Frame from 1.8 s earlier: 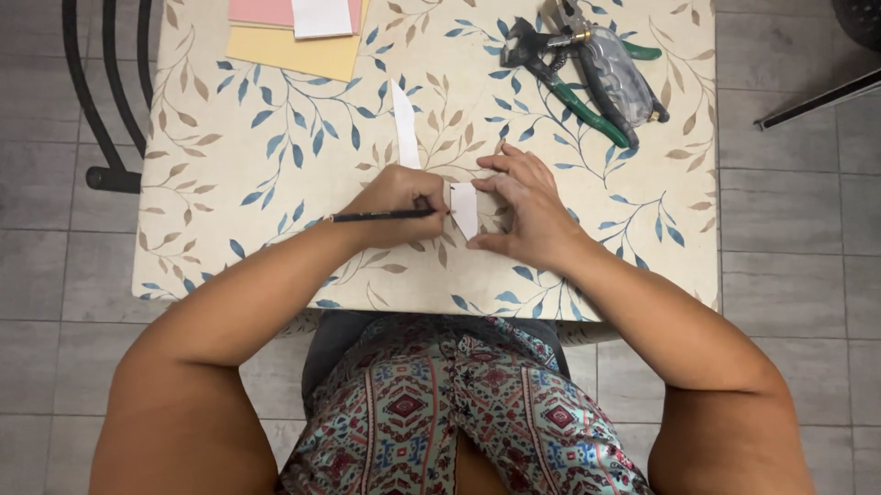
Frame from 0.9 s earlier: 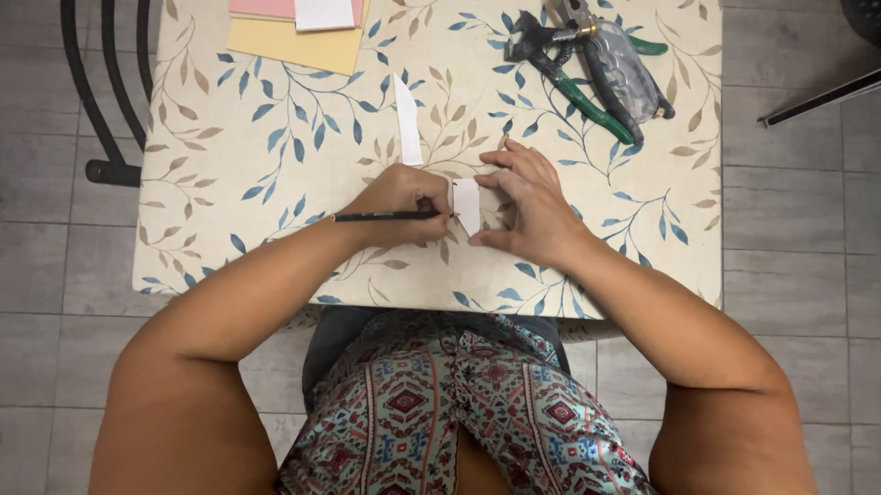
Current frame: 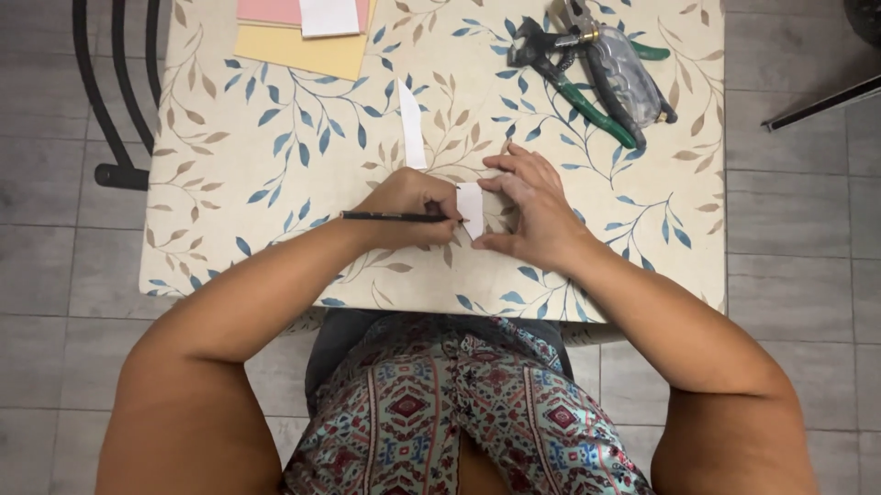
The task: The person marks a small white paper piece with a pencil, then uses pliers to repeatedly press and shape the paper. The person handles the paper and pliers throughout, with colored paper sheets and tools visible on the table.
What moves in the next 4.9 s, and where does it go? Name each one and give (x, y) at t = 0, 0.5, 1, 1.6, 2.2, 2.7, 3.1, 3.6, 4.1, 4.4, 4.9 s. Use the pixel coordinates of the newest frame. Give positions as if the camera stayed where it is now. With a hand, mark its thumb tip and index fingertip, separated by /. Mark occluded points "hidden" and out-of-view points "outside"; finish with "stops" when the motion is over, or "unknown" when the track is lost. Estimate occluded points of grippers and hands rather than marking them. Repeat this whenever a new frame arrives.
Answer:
black pencil: (403, 217) (408, 223) (407, 221) (406, 200) (410, 194) (409, 194) (413, 197) (413, 196) (411, 196) stops
left hand: (455, 230)/(455, 228) (460, 232)/(460, 229) (457, 230)/(459, 228) (456, 199)/(460, 191) (462, 193)/(463, 188) (461, 191)/(461, 186) (464, 192)/(465, 187) (461, 194)/(464, 189) (461, 192)/(464, 189) (461, 194)/(464, 190) (460, 210)/(464, 209)

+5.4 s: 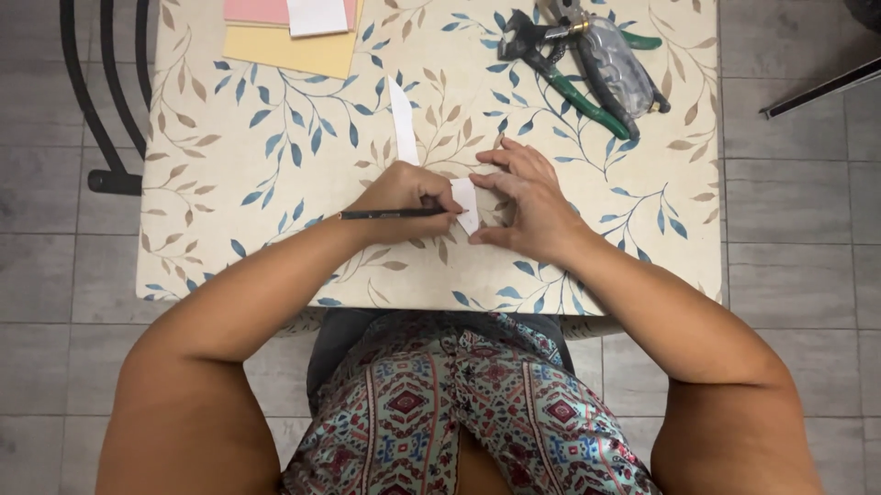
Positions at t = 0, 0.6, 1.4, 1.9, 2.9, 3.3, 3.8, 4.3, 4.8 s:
black pencil: (401, 213) (401, 220) (372, 177) (390, 189) (391, 208) (380, 188) (392, 195) (391, 199) (394, 192)
left hand: (453, 218)/(454, 218) (455, 227)/(457, 227) (441, 166)/(444, 161) (446, 190)/(440, 188) (451, 212)/(441, 216) (445, 190)/(436, 190) (455, 205)/(439, 209) (452, 206)/(438, 209) (450, 193)/(435, 202)

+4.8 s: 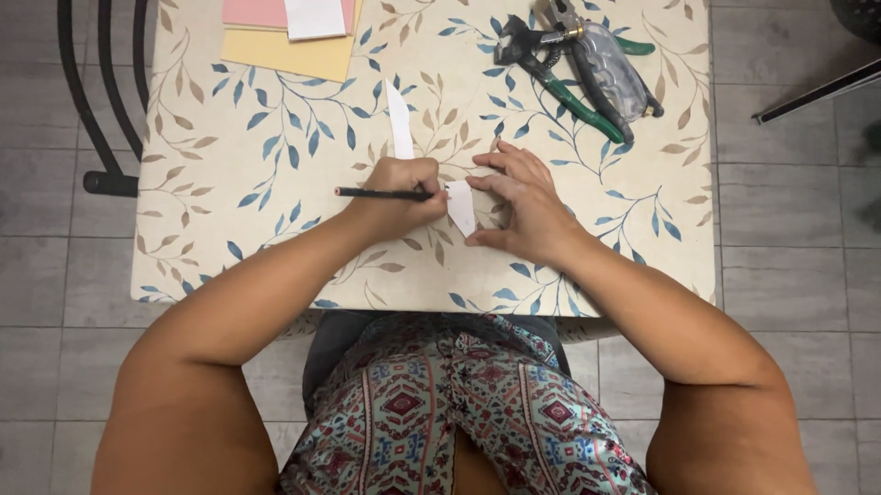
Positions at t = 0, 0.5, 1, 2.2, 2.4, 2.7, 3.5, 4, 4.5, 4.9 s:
black pencil: (391, 194) (389, 193) (389, 198) (196, 97) (293, 53) outside outside stops
black pliers and clear-handled glass cutter: (604, 63) (604, 63) (604, 63) (604, 63) (604, 63) (604, 63) (582, 37) outside outside outside
left hand: (446, 195)/(432, 204) (446, 200)/(433, 205) (448, 204)/(433, 208) (295, 99)/(309, 92) (332, 104)/(337, 97) (380, 57)/(355, 57) (375, 67)/(364, 67) (340, 94)/(341, 102) (326, 81)/(325, 82) (328, 82)/(328, 86)
right hand: (470, 242)/(470, 183) (470, 244)/(469, 185) (469, 243)/(468, 184) (475, 242)/(467, 179) (502, 182)/(498, 184) (555, 129)/(541, 133) (577, 84)/(610, 45) (651, 24)/(627, 12) (624, 0)/outside (593, 15)/outside

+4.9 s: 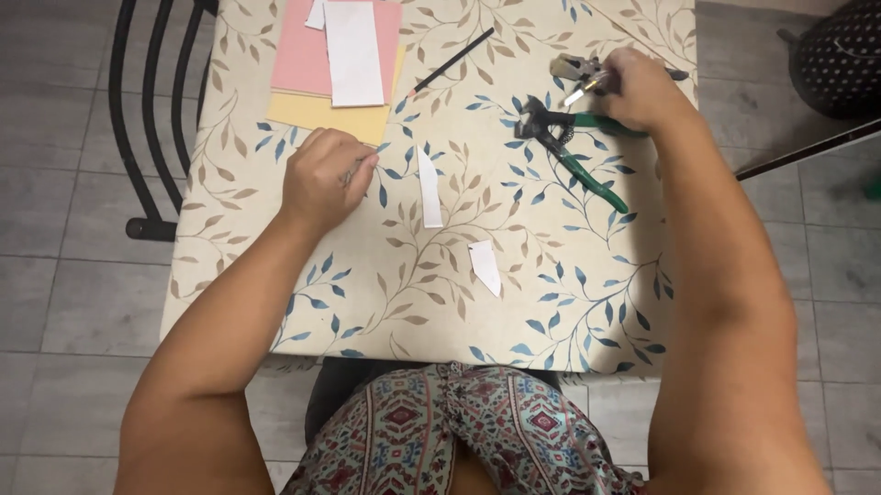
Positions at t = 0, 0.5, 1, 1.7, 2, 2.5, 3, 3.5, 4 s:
small pointed white paper piece: (485, 267) (485, 267) (485, 267) (485, 267) (485, 267) (491, 259) (509, 231) (516, 240) (517, 250)
green-handled nipper pliers: (563, 135) (560, 132) (554, 143) (431, 174) (260, 167) (378, 210) (425, 243) (441, 240) (444, 233)
black pliers and clear-handled glass cutter: (595, 76) (624, 94) stops
left hand: (370, 153)/(370, 156) (369, 152)/(370, 156) (459, 214)/(458, 161) (476, 242)/(475, 198) (341, 205)/(332, 200) (352, 262)/(360, 233) (365, 264)/(385, 234) (379, 258)/(403, 229) (382, 255)/(404, 228)
right hand: (601, 103)/(610, 85) (544, 179)/(580, 106) (536, 173)/(558, 135) (449, 211)/(454, 145) (500, 334)/(496, 237) (492, 304)/(490, 236) (508, 278)/(518, 200) (515, 289)/(525, 209) (520, 292)/(523, 217)

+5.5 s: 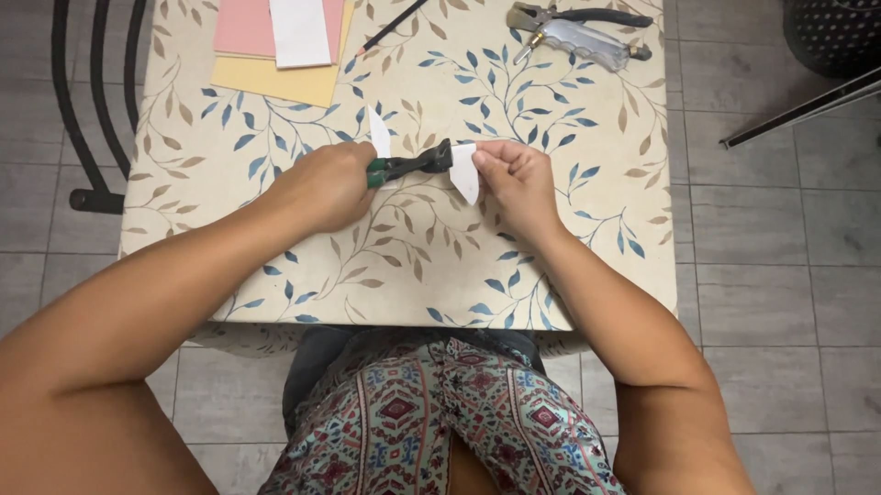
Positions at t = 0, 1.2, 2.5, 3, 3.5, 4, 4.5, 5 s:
small pointed white paper piece: (464, 172) (468, 166) (468, 168) (476, 156) stops
left hand: (357, 182)/(360, 181) (363, 187)/(369, 167) (360, 188)/(368, 181) (365, 187)/(372, 174) (368, 190)/(378, 165) (370, 195)/(373, 182) (367, 195)/(372, 176) (370, 198)/(378, 173)
right hand: (475, 154)/(466, 146) (482, 147)/(473, 140) (477, 149)/(470, 141) (492, 137)/(484, 130) (486, 142)/(478, 133) (485, 144)/(477, 137) (493, 137)/(485, 129) (486, 141)/(479, 132)

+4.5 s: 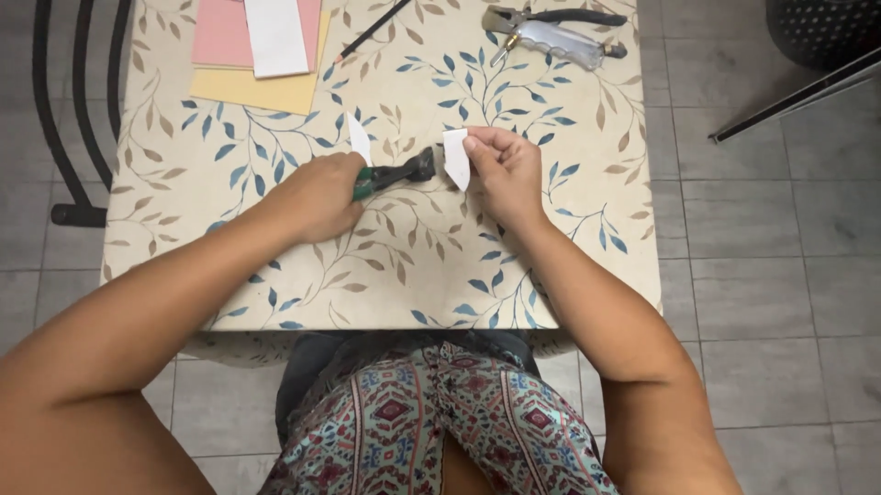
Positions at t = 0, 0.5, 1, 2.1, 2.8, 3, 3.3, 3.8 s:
small pointed white paper piece: (456, 158) (452, 161) (449, 162) (448, 164) (449, 163) (452, 168) (445, 172) (451, 180)
green-handled nipper pliers: (394, 175) (398, 182) (398, 182) (394, 175) (391, 170) (378, 158) (363, 143) (370, 194)
left hand: (348, 200)/(353, 181) (351, 202)/(359, 178) (349, 202)/(355, 190) (347, 197)/(356, 175) (344, 195)/(355, 181) (338, 186)/(349, 166) (345, 195)/(361, 184) (310, 216)/(329, 192)
right hand: (472, 138)/(463, 131) (464, 143)/(458, 134) (463, 144)/(455, 135) (463, 146)/(457, 138) (466, 144)/(459, 136) (464, 147)/(455, 141) (441, 189)/(432, 160) (444, 195)/(439, 166)

